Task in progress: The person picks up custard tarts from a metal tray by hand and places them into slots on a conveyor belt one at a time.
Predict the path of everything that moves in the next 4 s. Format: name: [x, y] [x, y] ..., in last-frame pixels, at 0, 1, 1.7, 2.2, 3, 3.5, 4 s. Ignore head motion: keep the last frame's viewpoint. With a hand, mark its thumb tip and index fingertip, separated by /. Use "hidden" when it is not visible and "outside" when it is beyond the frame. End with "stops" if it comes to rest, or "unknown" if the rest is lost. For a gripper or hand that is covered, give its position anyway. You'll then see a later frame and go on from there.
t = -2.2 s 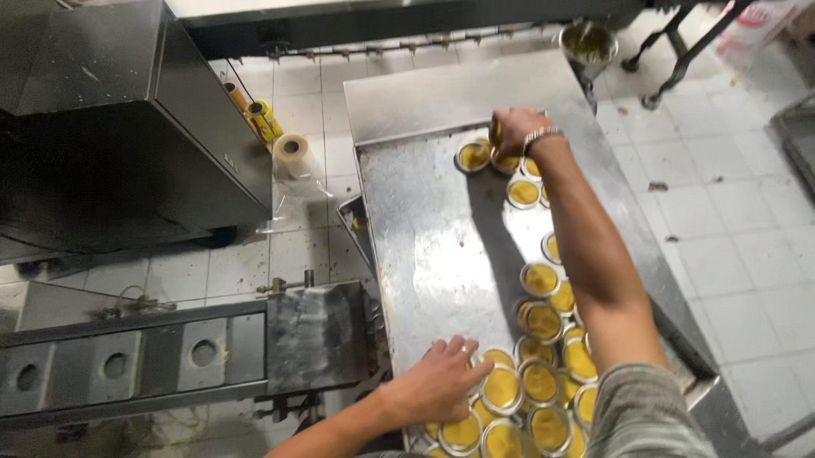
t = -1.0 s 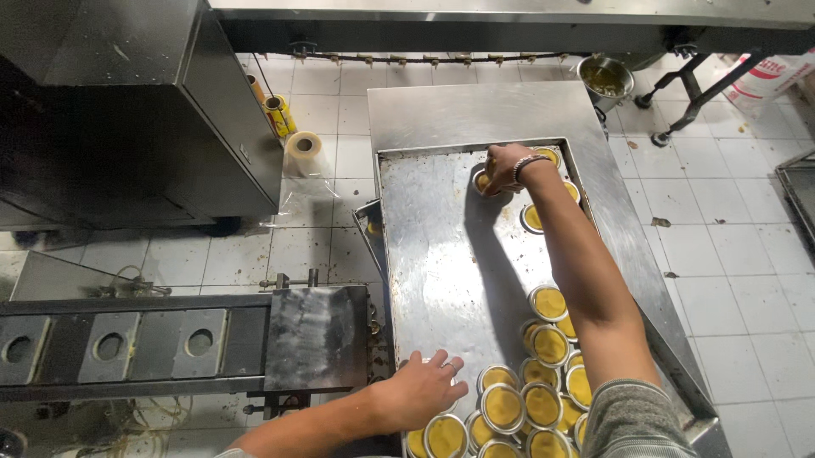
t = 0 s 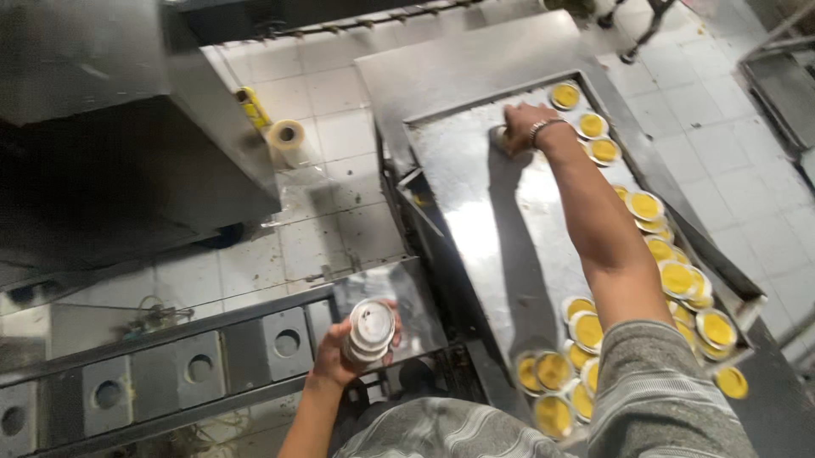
stack of custard tarts in foil cups: [509, 137] [496, 170] [492, 189] [302, 338] [248, 348] [300, 330] [278, 349]
stack of custard tarts in foil cups: [371, 331] [124, 415] [193, 370] [223, 356] [149, 376] [151, 361] [166, 370]
left hand: [348, 328]/[394, 308] [97, 424]/[134, 378] [209, 384]/[195, 356] [228, 371]/[220, 342] [160, 385]/[147, 362] [171, 368]/[158, 343] [184, 375]/[174, 352]
right hand: [502, 147]/[510, 125] [466, 169]/[500, 153] [493, 165]/[489, 167] [289, 361]/[307, 321] [242, 368]/[257, 331] [293, 343]/[307, 315] [270, 372]/[270, 335]

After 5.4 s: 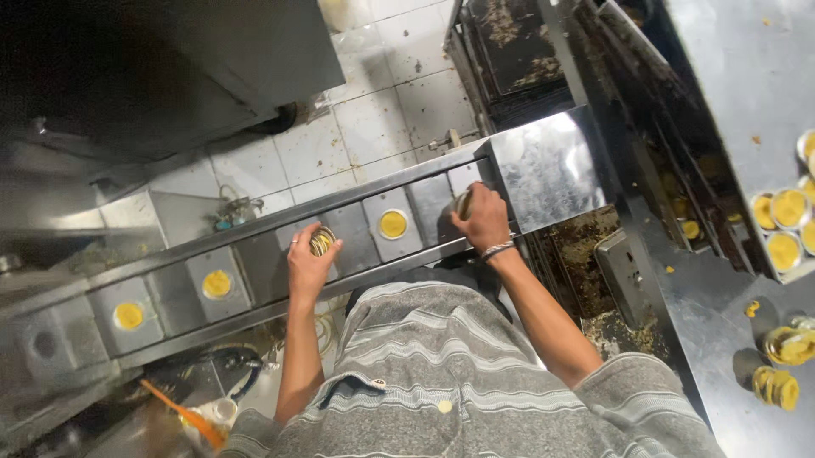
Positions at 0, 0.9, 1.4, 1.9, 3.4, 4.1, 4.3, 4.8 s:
stack of custard tarts in foil cups: [465, 205] [437, 209] [480, 203] [421, 213] [465, 219] [450, 207] [459, 211] [455, 219]
stack of custard tarts in foil cups: [321, 242] [324, 247] [308, 237] [330, 239] [331, 235] [329, 239] [332, 240] [339, 233]
left hand: [343, 244]/[320, 226] [336, 257]/[321, 234] [327, 234]/[307, 220] [350, 238]/[331, 217] [352, 237]/[334, 218] [350, 239]/[331, 220] [351, 237]/[333, 219] [362, 236]/[344, 216]
right hand: [456, 216]/[471, 187] [431, 187]/[438, 189] [475, 193]/[479, 191] [407, 224]/[423, 196] [444, 219]/[466, 204] [424, 213]/[448, 194] [456, 192]/[453, 198] [467, 201]/[448, 204]

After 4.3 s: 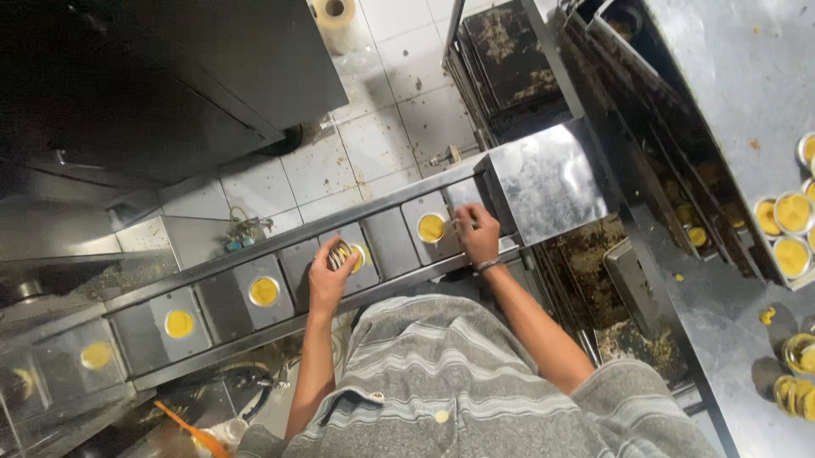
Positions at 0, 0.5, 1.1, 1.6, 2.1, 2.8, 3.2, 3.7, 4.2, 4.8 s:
stack of custard tarts in foil cups: [463, 225] [460, 233] [446, 220] [396, 246] hidden hidden hidden hidden hidden hidden
stack of custard tarts in foil cups: [340, 257] [347, 250] [352, 255] [344, 254] [347, 253] [383, 236] [404, 248] [375, 239] [352, 242] [347, 249]
left hand: [358, 254]/[340, 237] [369, 253]/[351, 233] [370, 257]/[354, 237] [366, 257]/[349, 236] [366, 255]/[350, 236] [404, 243]/[385, 218] [423, 264]/[408, 228] [400, 244]/[381, 221] [374, 243]/[355, 226] [369, 252]/[348, 232]
right hand: [460, 207]/[457, 212] [471, 215]/[453, 218] [434, 218]/[445, 200] [386, 259]/[389, 238] [432, 225]/[440, 199] [416, 224]/[407, 214] [419, 240]/[415, 231] [424, 226]/[421, 208] [383, 269]/[377, 229] [371, 237]/[361, 231]

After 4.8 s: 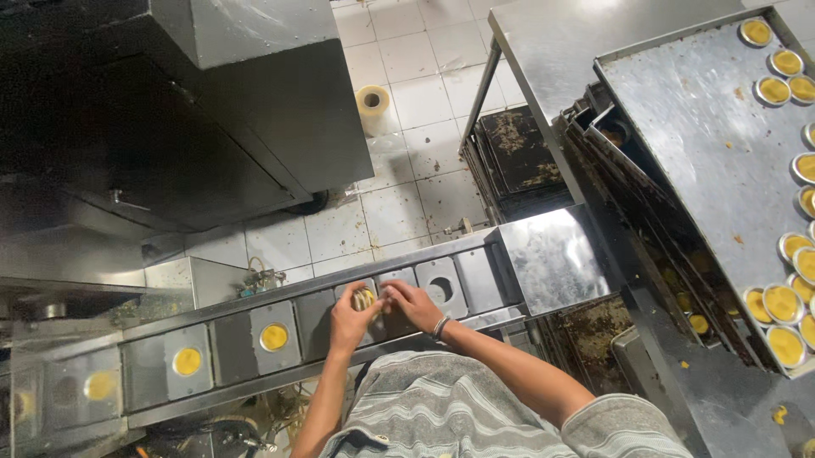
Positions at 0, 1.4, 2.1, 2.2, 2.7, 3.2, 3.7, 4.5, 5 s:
stack of custard tarts in foil cups: [363, 300] [346, 316] [346, 303] [343, 293] [304, 335] [304, 324] [325, 314] [294, 327] [258, 333]
left hand: [384, 305]/[366, 284] [359, 331]/[341, 306] [361, 303]/[347, 287] [353, 300]/[345, 281] [296, 337]/[291, 326] [317, 326]/[297, 313] [338, 307]/[326, 300] [306, 327]/[291, 322] [272, 323]/[245, 328]
right hand: [387, 291]/[378, 285] [427, 297]/[425, 288] [439, 291]/[439, 282] [440, 289]/[439, 281] [441, 292]/[438, 284] [438, 290]/[437, 282] [439, 291]/[437, 283] [436, 292]/[435, 285] [442, 292]/[442, 285]

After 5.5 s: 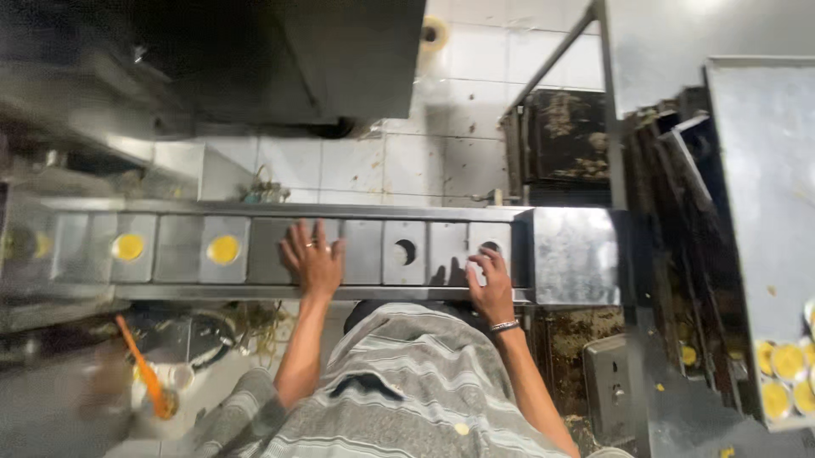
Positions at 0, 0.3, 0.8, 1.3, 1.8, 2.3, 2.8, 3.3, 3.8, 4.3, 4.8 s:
stack of custard tarts in foil cups: hidden hidden hidden hidden outside outside outside outside outside [812, 247] outside
stack of custard tarts in foil cups: hidden hidden hidden hidden hidden outside outside [793, 304] outside outside [787, 348]
left hand: [341, 240]/[320, 220] [314, 234]/[297, 213] [364, 255]/[322, 247] outside outside outside outside [780, 328]/outside outside outside [793, 375]/[812, 342]
right hand: [468, 265]/[470, 257] [482, 284]/[484, 276] [618, 319]/[620, 306] outside outside outside outside outside outside [800, 262]/[804, 247] outside

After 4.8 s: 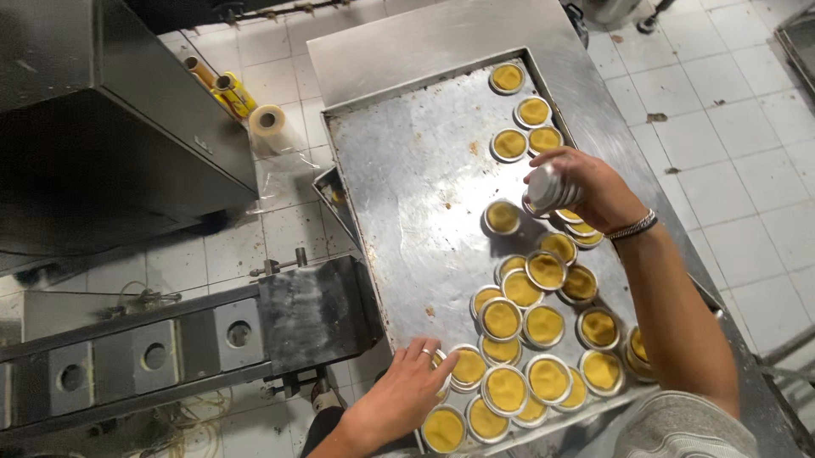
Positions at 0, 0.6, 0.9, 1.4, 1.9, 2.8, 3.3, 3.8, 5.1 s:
stack of custard tarts in foil cups: [551, 190] [497, 213] [482, 210] [486, 162] [457, 193] [481, 180] [517, 196] [592, 206] [535, 226]
stack of custard tarts in foil cups: [434, 366] [439, 369] [428, 374] [427, 377] [425, 365] [473, 347] [499, 316] [489, 292] [502, 207]
left hand: [443, 394]/[458, 352] [446, 401]/[463, 359] [419, 418]/[452, 363] [427, 406]/[445, 375] [446, 387]/[440, 338] [490, 368]/[494, 321] [498, 341]/[516, 302] [486, 317]/[507, 278] [494, 227]/[525, 195]
right hand: [550, 169]/[534, 166] [493, 237]/[482, 199] [486, 234]/[477, 207] [481, 182]/[482, 155] [467, 209]/[448, 180] [485, 203]/[472, 163] [503, 226]/[498, 192] [592, 232]/[585, 195] [532, 251]/[530, 215]

